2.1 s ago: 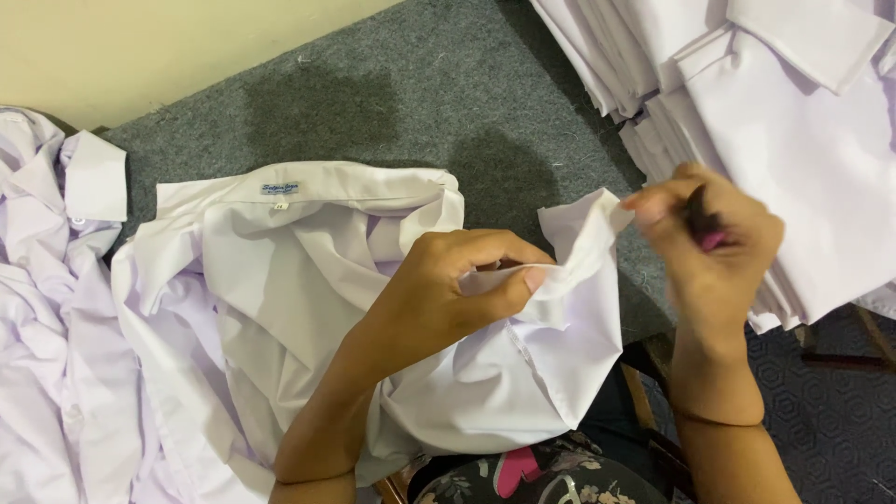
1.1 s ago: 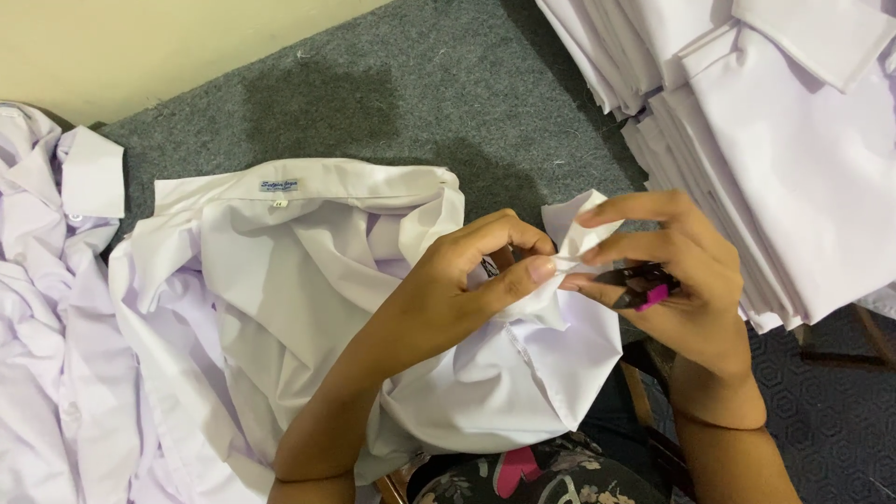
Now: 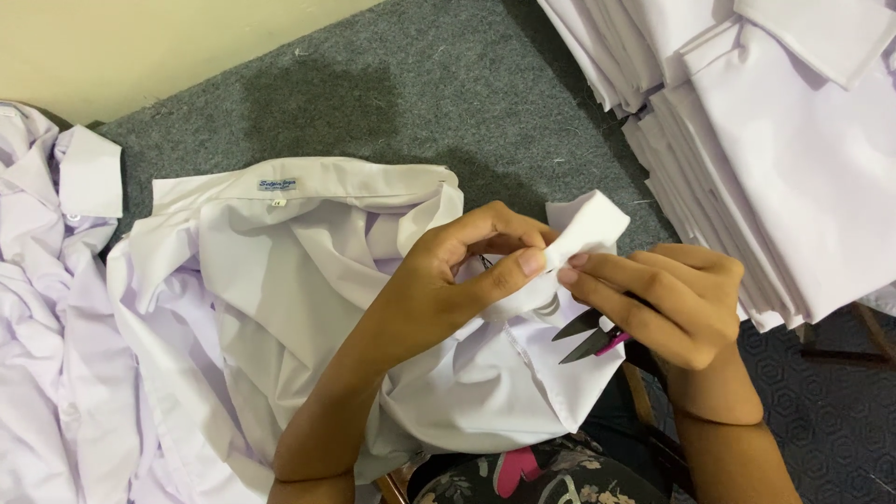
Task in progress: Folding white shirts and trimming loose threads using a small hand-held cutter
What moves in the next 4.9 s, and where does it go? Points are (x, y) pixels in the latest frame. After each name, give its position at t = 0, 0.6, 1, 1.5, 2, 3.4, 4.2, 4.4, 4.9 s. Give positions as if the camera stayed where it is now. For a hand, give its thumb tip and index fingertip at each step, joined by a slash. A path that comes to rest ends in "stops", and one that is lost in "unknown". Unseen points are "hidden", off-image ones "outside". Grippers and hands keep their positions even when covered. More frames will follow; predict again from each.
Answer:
black and pink thread snips: (603, 333) (623, 319) (613, 317) stops
right hand: (598, 285)/(567, 271) (616, 277)/(574, 296) (599, 280)/(608, 323) (600, 283)/(608, 326) (600, 279)/(612, 321) stops

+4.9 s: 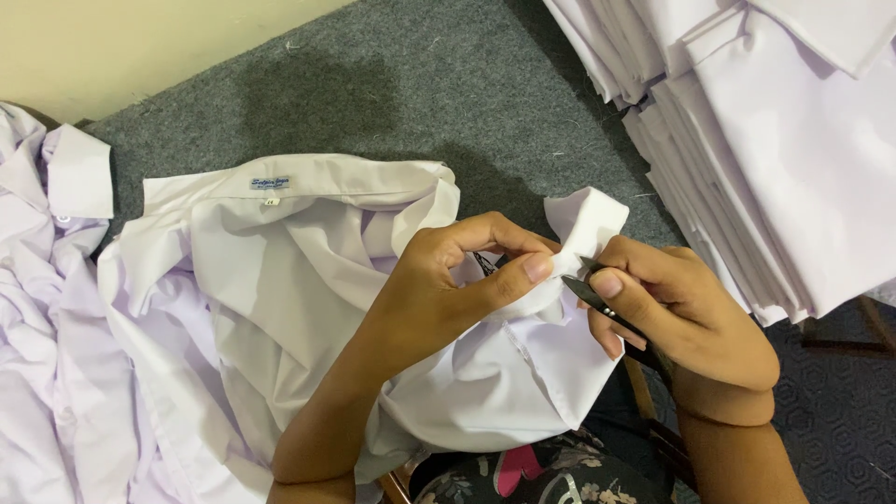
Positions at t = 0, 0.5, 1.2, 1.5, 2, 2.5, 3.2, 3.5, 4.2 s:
black and pink thread snips: (613, 314) (612, 315) (615, 310) (614, 308) (612, 309) (604, 289) (625, 276) (621, 279) (667, 281)
left hand: (544, 263)/(553, 269) (542, 264)/(554, 269) (543, 264)/(554, 265) (541, 261)/(550, 267) (543, 264)/(550, 267) (532, 249)/(538, 251) (533, 262)/(555, 225) (534, 265)/(548, 238) (535, 261)/(536, 264)
right hand: (603, 281)/(609, 314) (600, 286)/(610, 317) (602, 275)/(606, 313) (602, 273)/(592, 305) (602, 277)/(592, 305) (611, 254)/(603, 297) (615, 229)/(624, 296) (615, 236)/(617, 297) (686, 236)/(654, 303)

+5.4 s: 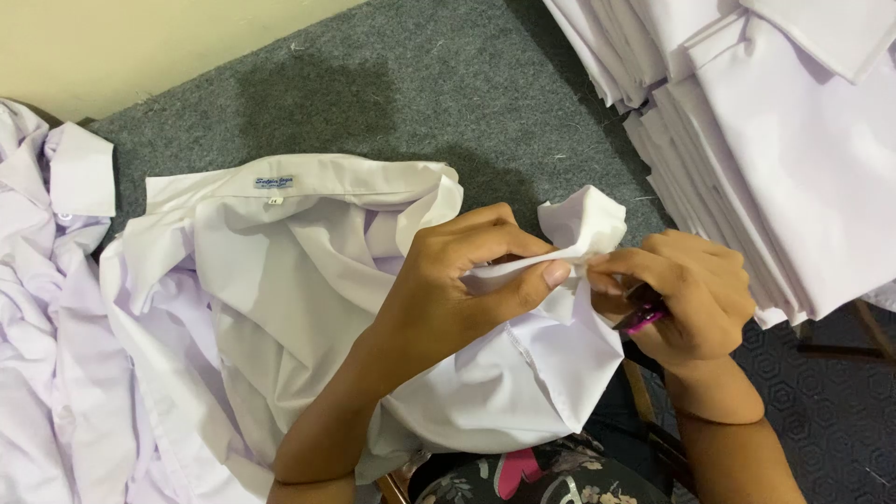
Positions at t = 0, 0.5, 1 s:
black and pink thread snips: (645, 311) (694, 302) (638, 288)
right hand: (602, 265)/(604, 260) (651, 343)/(651, 259) (607, 305)/(617, 248)

